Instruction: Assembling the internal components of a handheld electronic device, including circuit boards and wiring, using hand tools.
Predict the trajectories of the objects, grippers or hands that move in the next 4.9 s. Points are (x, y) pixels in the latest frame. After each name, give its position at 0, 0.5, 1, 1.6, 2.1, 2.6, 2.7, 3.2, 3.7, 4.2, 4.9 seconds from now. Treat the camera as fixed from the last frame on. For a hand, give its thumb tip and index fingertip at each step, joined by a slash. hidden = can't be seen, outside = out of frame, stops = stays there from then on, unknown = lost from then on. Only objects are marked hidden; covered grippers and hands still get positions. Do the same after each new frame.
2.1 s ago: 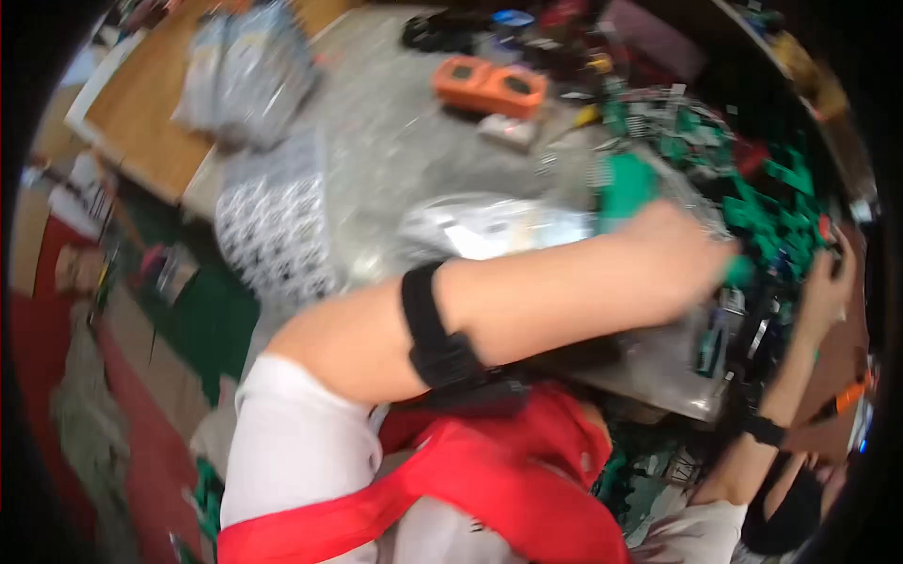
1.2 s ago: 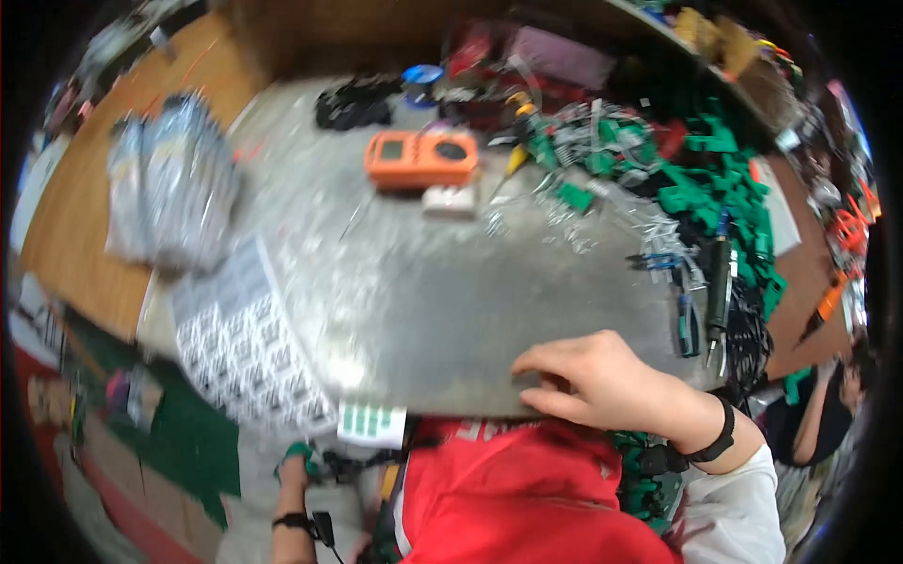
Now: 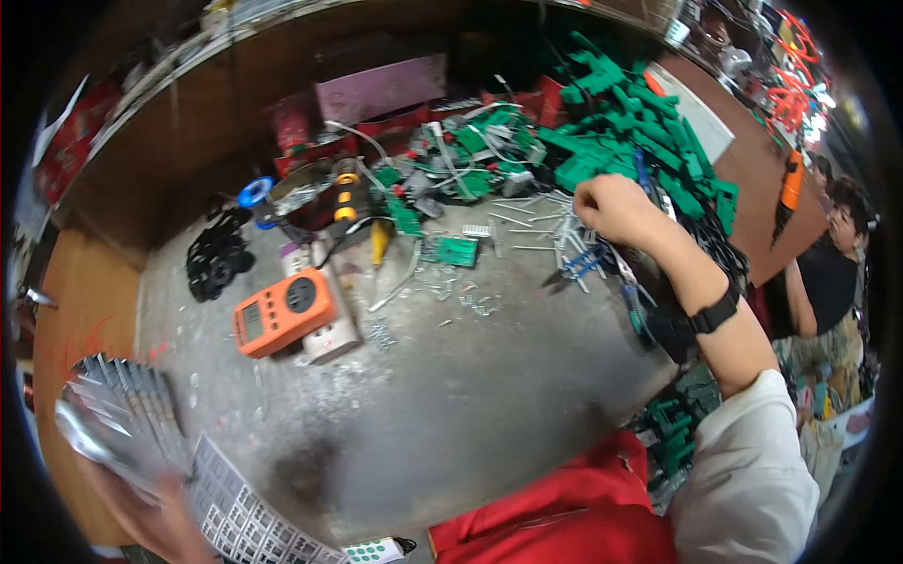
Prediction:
bubble-wrapped metal heating element with red wires: (110, 448) (416, 475) (418, 478) (429, 471) (407, 473) (422, 469) (425, 468) (445, 462) (481, 459) stops
black plastic spacer: hidden hidden (613, 217) (534, 432) hidden hidden hidden hidden (521, 433) stops
green plastic housing half: hidden hidden hidden hidden hidden (583, 82) (572, 91) (709, 94) (407, 442) (408, 442) (463, 411)
left hand: (153, 455)/(92, 437) (512, 468)/(494, 396) (512, 442)/(512, 396) (535, 447)/(507, 371) (525, 459)/(506, 405) (530, 467)/(515, 406) (530, 468)/(516, 408) (583, 475)/(534, 385) (418, 464)/(412, 393) (441, 453)/(415, 430) (501, 443)/(449, 402)
right hand: (582, 212)/(583, 212) (626, 243)/(621, 237) (610, 224)/(612, 207) (551, 438)/(547, 417) (587, 360)/(586, 351) (605, 96)/(597, 76) (598, 103)/(576, 77) (718, 99)/(723, 86) (521, 229)/(512, 223) (517, 245)/(507, 236) (572, 376)/(561, 353)

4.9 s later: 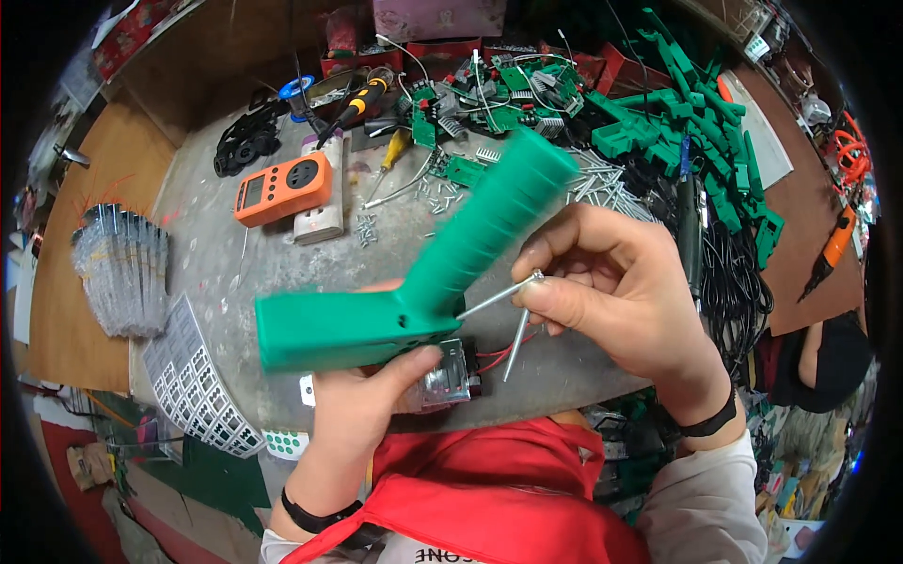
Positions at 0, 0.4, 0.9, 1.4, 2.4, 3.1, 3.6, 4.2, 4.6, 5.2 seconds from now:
bubble-wrapped metal heating element with red wires: (420, 381) (420, 381) (420, 381) (356, 376) (366, 371) (371, 365) (375, 360) (387, 347) (376, 358) (361, 374)
black plastic spacer: (474, 375) (474, 375) (474, 375) (467, 371) hidden hidden hidden hidden hidden (448, 371)
green plastic housing half: (409, 310) (424, 304) (413, 285) (516, 337) (516, 353) (503, 356) (505, 349) (513, 350) (504, 367) (493, 339)
long silver screw: (498, 296) (519, 274) hidden hidden hidden hidden hidden hidden hidden hidden
dark green electric screwdriver: (690, 233) (690, 233) (690, 233) (690, 233) (732, 243) (659, 293) (652, 292) (655, 288) (657, 274) (658, 316)
left hand: (435, 358)/(401, 298) (440, 351)/(400, 284) (427, 345)/(387, 282) (476, 414)/(464, 328) (486, 402)/(528, 326) (481, 402)/(519, 301) (487, 395)/(522, 306) (490, 394)/(527, 310) (485, 409)/(508, 340) (471, 402)/(448, 336)
right hand: (523, 296)/(521, 270) (538, 267)/(563, 186) (540, 329)/(503, 293) (560, 363)/(564, 341) (759, 237)/(707, 199) (734, 253)/(689, 230) (731, 259)/(687, 244) (718, 260)/(667, 257) (696, 259)/(643, 259) (737, 275)/(698, 258)

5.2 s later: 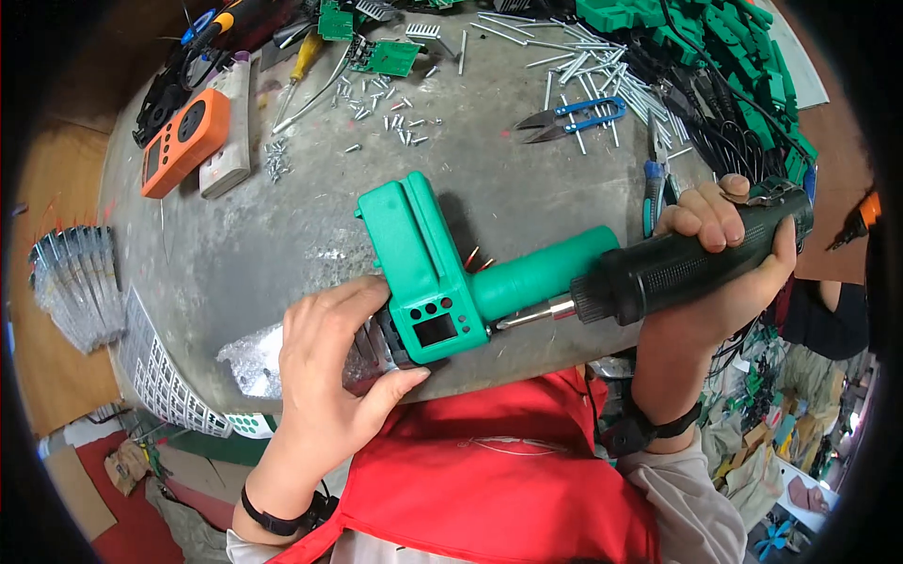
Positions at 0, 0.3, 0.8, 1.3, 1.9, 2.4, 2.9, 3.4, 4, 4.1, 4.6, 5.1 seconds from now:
bubble-wrapped metal heating element with red wires: (279, 360) (269, 365) (269, 365) (264, 365) (296, 361) (241, 367) (240, 363) (226, 396) (274, 351) (281, 345) (310, 320) (247, 355)
black plastic spacer: (391, 337) (397, 344) (417, 349) (414, 348) (413, 334) (381, 334) (389, 334) hidden hidden hidden hidden hidden
green plastic housing half: (449, 289) (449, 295) (463, 294) (461, 297) (466, 303) (432, 324) (436, 322) (411, 412) (424, 336) (426, 328) (431, 298) (422, 317)
dark green electric screwdriver: (684, 261) (678, 272) (687, 272) (690, 278) (754, 147) (718, 130) stops
green circuit board with heatsink and wires: (394, 58) (394, 58) (394, 58) (394, 58) (394, 58) (394, 58) outside (441, 244) (545, 302) (570, 277) (642, 243) (618, 267)
left hand: (427, 373)/(383, 293) (423, 380)/(381, 298) (437, 372)/(402, 293) (436, 374)/(401, 290) (377, 389)/(362, 309) (392, 379)/(363, 281) (397, 377)/(361, 276) (361, 325)/(383, 244) (254, 331)/(250, 295) (288, 291)/(310, 309) (372, 345)/(362, 318) (388, 344)/(369, 293)
right hand: (791, 224)/(745, 189) (786, 240)/(744, 209) (778, 240)/(740, 216) (786, 248)/(746, 219) (760, 195)/(779, 158) (458, 104)/(444, 57) (525, 0)/(507, 13) (477, 315)/(480, 208) (473, 429)/(517, 411) (488, 397)/(537, 374) (627, 301)/(629, 255) (613, 314)/(612, 268)

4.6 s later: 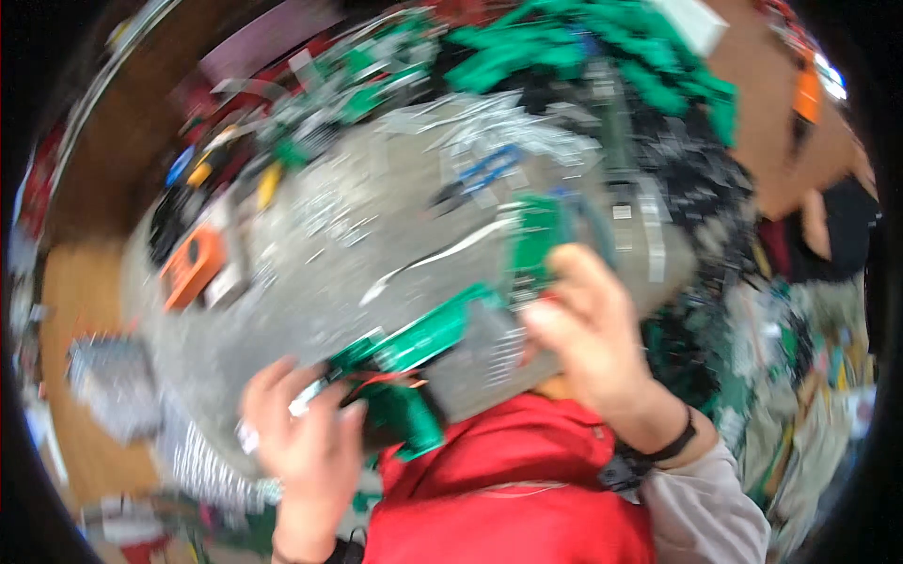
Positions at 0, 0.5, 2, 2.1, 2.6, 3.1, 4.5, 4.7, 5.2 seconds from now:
bubble-wrapped metal heating element with red wires: (299, 402) (256, 436) hidden hidden hidden hidden (262, 431) (283, 427) (283, 427)
green plastic housing half: (395, 367) (388, 383) (399, 404) (393, 398) (398, 384) (385, 400) (389, 365) stops
green circuit board with heatsink and wires: (529, 261) (522, 289) (431, 364) (422, 360) (374, 408) (371, 424) (421, 371) (410, 379) (408, 390)
left hand: (352, 414)/(334, 392) (366, 411)/(335, 371) (342, 397)/(346, 378) (338, 392)/(344, 370) (319, 408)/(337, 384) (317, 441)/(332, 406) (374, 446)/(365, 408) (374, 419)/(355, 410) (353, 400)/(348, 383)
right hand: (525, 315)/(522, 276) (527, 330)/(522, 292) (461, 401)/(454, 330) (455, 395)/(447, 318) (461, 407)/(443, 381) (461, 387)/(459, 389) (453, 413)/(432, 379) (438, 424)/(425, 389) (429, 445)/(420, 405)

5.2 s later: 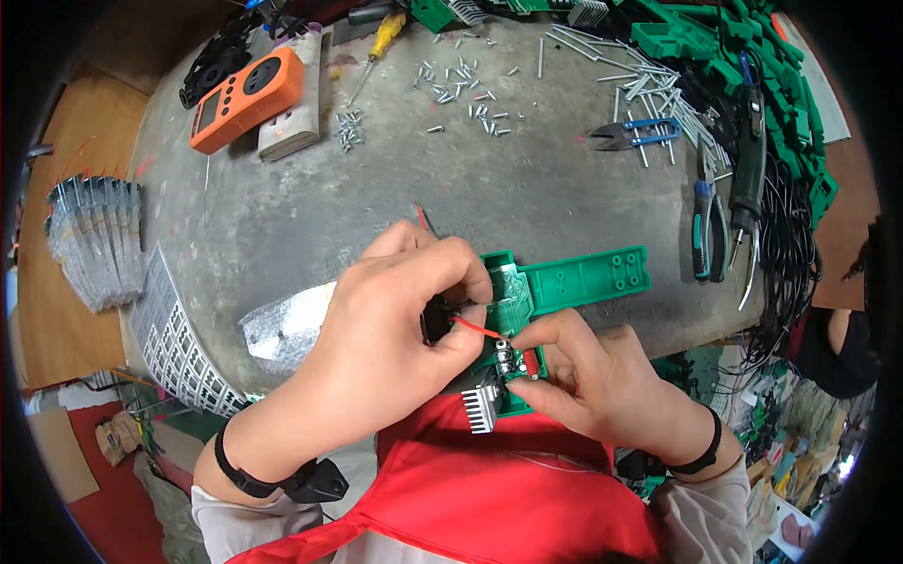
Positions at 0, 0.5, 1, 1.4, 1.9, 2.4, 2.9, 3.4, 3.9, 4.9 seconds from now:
green circuit board with heatsink and wires: (514, 321) (505, 317) (486, 324) (486, 326) (485, 335) (488, 330) (486, 329) (484, 320) (487, 325) (498, 325)
left hand: (455, 314)/(461, 292) (461, 431)/(449, 363) (449, 432)/(448, 381) (461, 437)/(451, 387) (472, 436)/(460, 392) (463, 428)/(456, 381) (446, 431)/(441, 376) (447, 424)/(447, 370) (453, 428)/(440, 366) (484, 417)/(464, 366)
right hand: (516, 393)/(530, 345) (529, 383)/(538, 340) (515, 391)/(516, 351) (517, 389)/(521, 354) (508, 396)/(513, 357) (508, 392)/(513, 351) (505, 395)/(508, 348) (506, 390)/(509, 343) (507, 391)/(507, 339) (509, 389)/(508, 333)

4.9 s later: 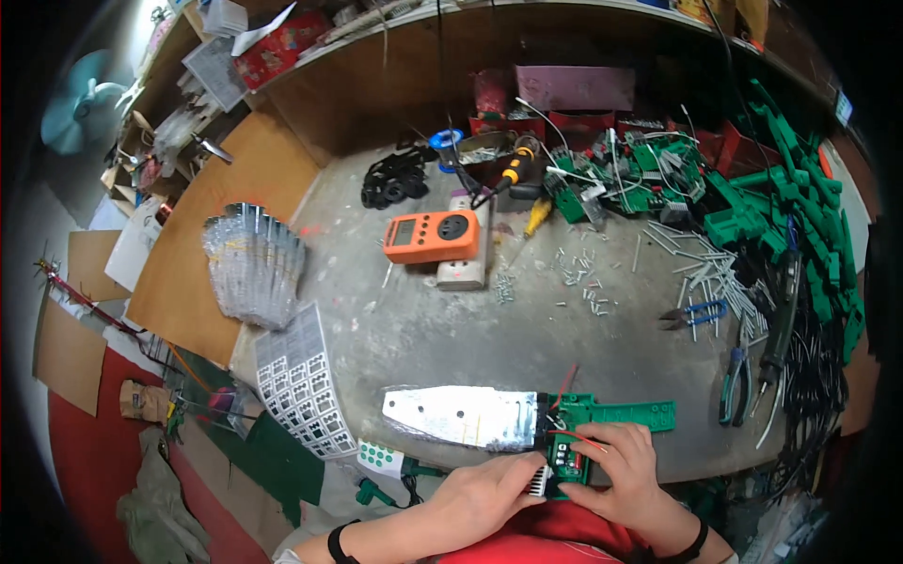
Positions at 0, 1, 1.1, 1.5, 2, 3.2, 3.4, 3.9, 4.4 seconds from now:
green circuit board with heatsink and wires: (570, 203) (570, 203) (570, 203) (570, 203) (570, 203) (570, 203) (570, 203) (570, 168) (628, 155)
left hand: (541, 501)/(541, 461) (510, 494)/(529, 457) (508, 493)/(526, 455) (508, 508)/(529, 499) (510, 510)/(532, 498) (450, 279)/(448, 217) (447, 277)/(448, 227) (593, 203)/(582, 157) (633, 196)/(640, 171)
right hand: (564, 488)/(576, 446) (561, 485)/(571, 448) (560, 486)/(571, 449) (564, 483)/(570, 452) (566, 482)/(566, 449) (639, 197)/(636, 155) (653, 203)/(653, 159) (665, 210)/(672, 175) (674, 213)/(681, 181)

